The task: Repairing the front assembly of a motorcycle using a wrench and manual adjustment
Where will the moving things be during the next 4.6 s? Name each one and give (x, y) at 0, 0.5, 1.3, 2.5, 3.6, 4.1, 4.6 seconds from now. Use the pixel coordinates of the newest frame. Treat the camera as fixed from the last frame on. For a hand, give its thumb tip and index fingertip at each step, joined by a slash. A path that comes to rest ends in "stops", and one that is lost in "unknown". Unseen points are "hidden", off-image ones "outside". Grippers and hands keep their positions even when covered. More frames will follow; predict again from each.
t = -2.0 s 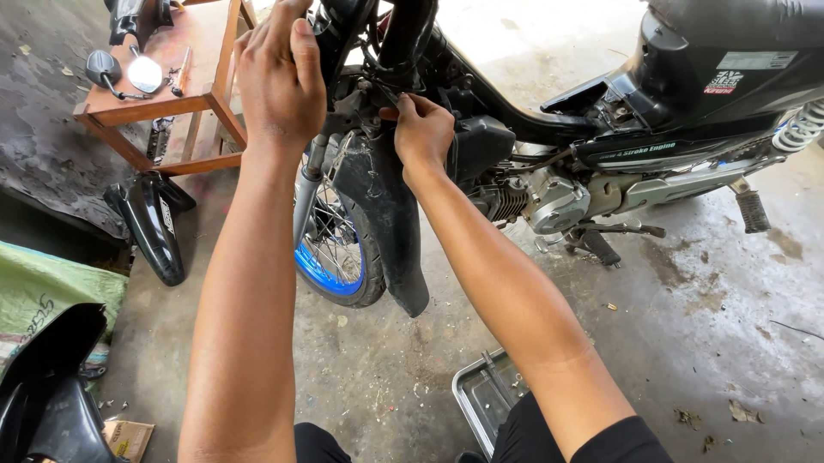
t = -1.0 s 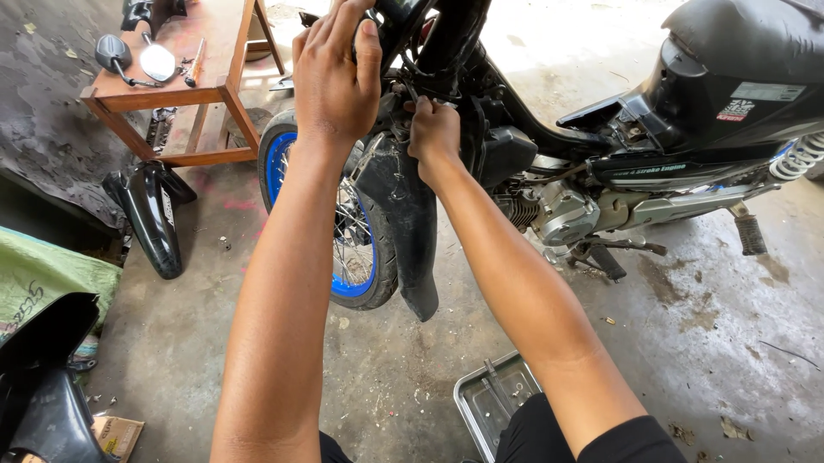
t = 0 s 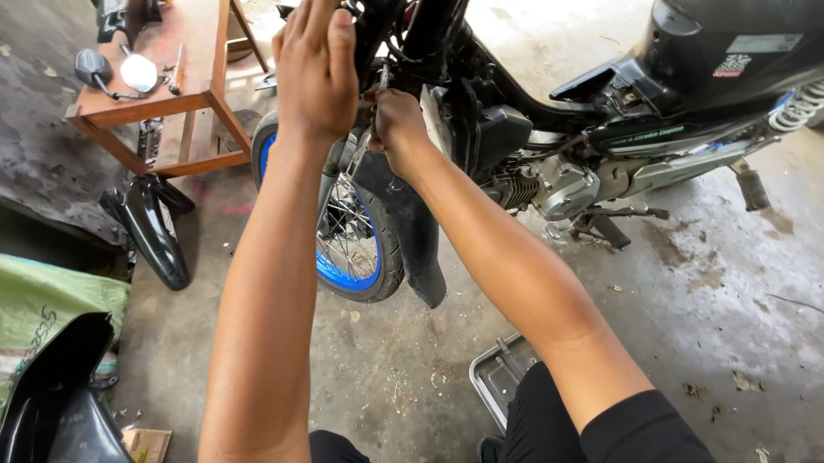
small silver wrench: (384, 80) (409, 84) (396, 79) (401, 95) (397, 88) (389, 84) (388, 83)
motorcycle front assembly with blue-rimmed wheel and black mudguard: (373, 170) (378, 162) (373, 158) (368, 169) (362, 173) (353, 177) (349, 182)
right hand: (386, 96)/(362, 96) (425, 84)/(405, 100) (402, 90)/(388, 91) (408, 110)/(395, 118) (402, 100)/(398, 95) (397, 100)/(373, 92) (386, 92)/(371, 89)

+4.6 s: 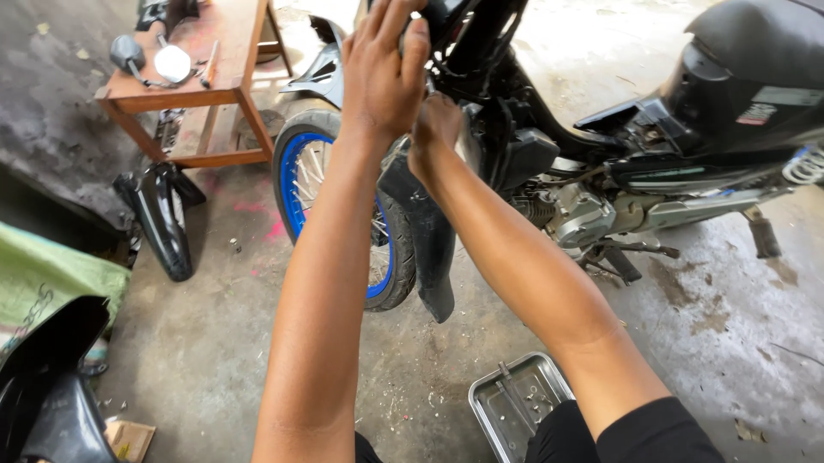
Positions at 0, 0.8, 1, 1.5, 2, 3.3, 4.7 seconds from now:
small silver wrench: (433, 91) (431, 90) (424, 92) (457, 117) (455, 140) (421, 202) (461, 136)
motorcycle front assembly with blue-rimmed wheel and black mudguard: (400, 180) (402, 182) (403, 180) (407, 170) (404, 169) (371, 238) (454, 187)
left hand: (419, 28)/outside (400, 36)/(406, 11) (381, 39)/outside (373, 24)/(387, 33) (363, 22)/(375, 5) (342, 143)/(327, 120) (425, 112)/(414, 84)
right hand: (431, 99)/(416, 95) (433, 102)/(417, 99) (428, 107)/(414, 111) (459, 131)/(451, 124) (454, 158)/(451, 161) (432, 203)/(434, 205) (466, 152)/(453, 138)

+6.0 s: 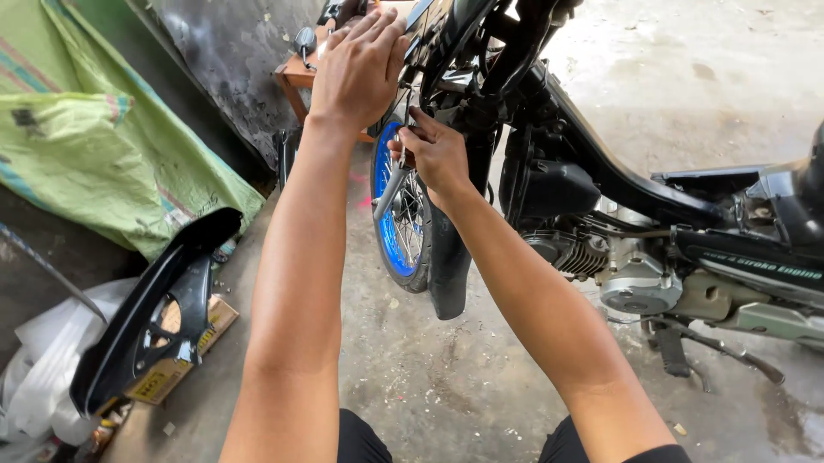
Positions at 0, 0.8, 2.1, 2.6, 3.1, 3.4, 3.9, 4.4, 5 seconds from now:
small silver wrench: (407, 118) (402, 109) (400, 119) (398, 125) (383, 136) hidden hidden hidden (378, 104)
motorcycle front assembly with blue-rimmed wheel and black mudguard: (431, 199) (425, 198) (416, 204) (415, 195) (403, 191) (399, 187) (387, 196) (385, 192) (392, 183)
left hand: (406, 38)/(401, 19) (405, 41)/(399, 19) (399, 43)/(394, 17) (403, 39)/(396, 18) (397, 43)/(391, 22) (386, 30)/(383, 14) (352, 38)/(367, 25) (350, 37)/(371, 42) (351, 44)/(373, 52)
right hand: (402, 132)/(408, 109) (392, 108)/(381, 103) (389, 138)/(402, 102) (394, 120)/(397, 101) (379, 120)/(372, 110) (374, 117)/(366, 117) (381, 121)/(376, 75) (384, 134)/(384, 79) (375, 94)/(383, 82)

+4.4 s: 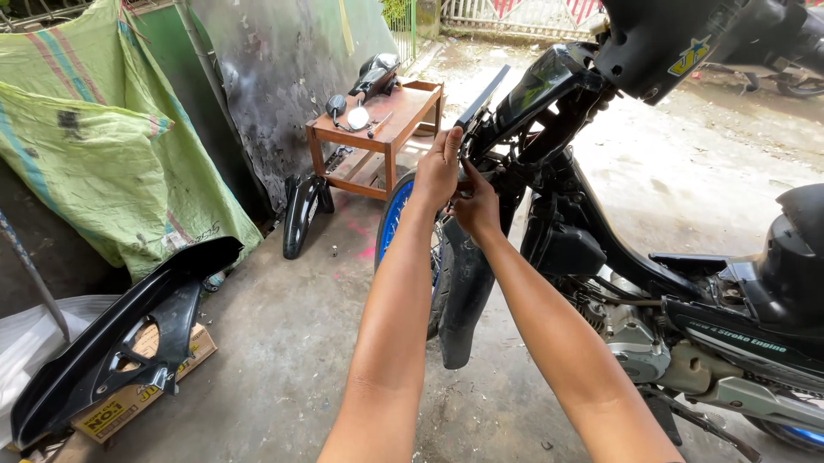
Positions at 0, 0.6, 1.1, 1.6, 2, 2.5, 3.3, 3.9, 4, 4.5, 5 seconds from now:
left hand: (458, 129)/(463, 133) (453, 133)/(458, 139) (451, 127)/(457, 143) (452, 129)/(453, 154) (453, 130)/(455, 153) (449, 132)/(453, 150) (446, 131)/(449, 143) (449, 133)/(452, 142) stops
right hand: (455, 200)/(461, 159) (460, 169)/(462, 161) (441, 195)/(450, 166) (441, 187)/(454, 170) (453, 178)/(450, 168) (440, 201)/(445, 181) (454, 176)/(454, 169) (443, 189)/(446, 173) (445, 194)/(454, 166) (446, 178)/(446, 171) (446, 184)/(446, 175)

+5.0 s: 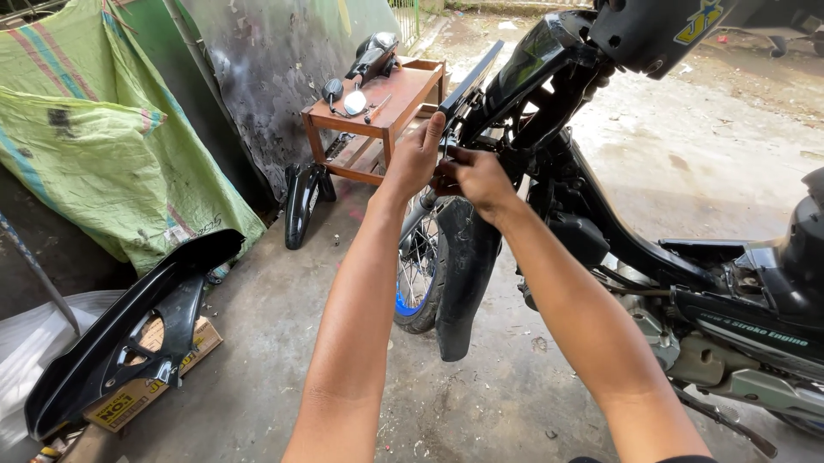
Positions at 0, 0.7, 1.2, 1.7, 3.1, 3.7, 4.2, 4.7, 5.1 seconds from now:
small silver wrench: (445, 152) (448, 152) (445, 165) (445, 197) (479, 295) (399, 416) (398, 452) (382, 462) (378, 448)
motorcycle front assembly with blue-rimmed wheel and black mudguard: (456, 223) (455, 219) (459, 226) (458, 241) (439, 243) stops
left hand: (440, 113)/(447, 125) (438, 109)/(443, 116) (442, 110)/(450, 122) (433, 108)/(442, 116) (430, 248)/(405, 224) outside outside outside outside
right hand: (438, 164)/(438, 154) (438, 164)/(438, 161) (430, 175)/(429, 166) (425, 205)/(430, 200) (504, 332)/(491, 318) (413, 448)/(407, 430) outside/(399, 462) outside outside/(383, 460)

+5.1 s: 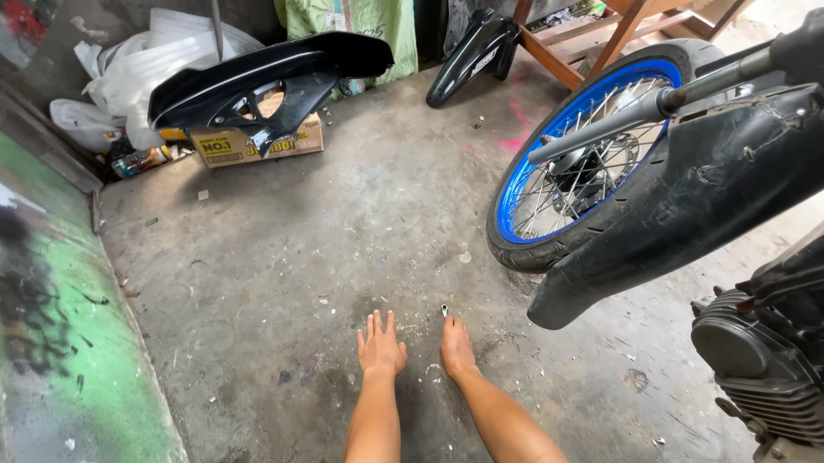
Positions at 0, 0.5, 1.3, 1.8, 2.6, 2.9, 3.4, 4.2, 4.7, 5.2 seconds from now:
small silver wrench: (445, 313) (445, 319) (513, 342) stops
motorcycle front assembly with blue-rimmed wheel and black mudguard: (715, 154) (715, 154) (715, 154) (753, 149) (760, 158) (761, 158) (762, 160) (769, 161) stops
left hand: (400, 346)/(388, 314) (408, 348)/(396, 313) (604, 256)/(627, 195) outside unknown
right hand: (449, 332)/(447, 323) (440, 325)/(446, 310) outside outside outside outside outside outside outside outside

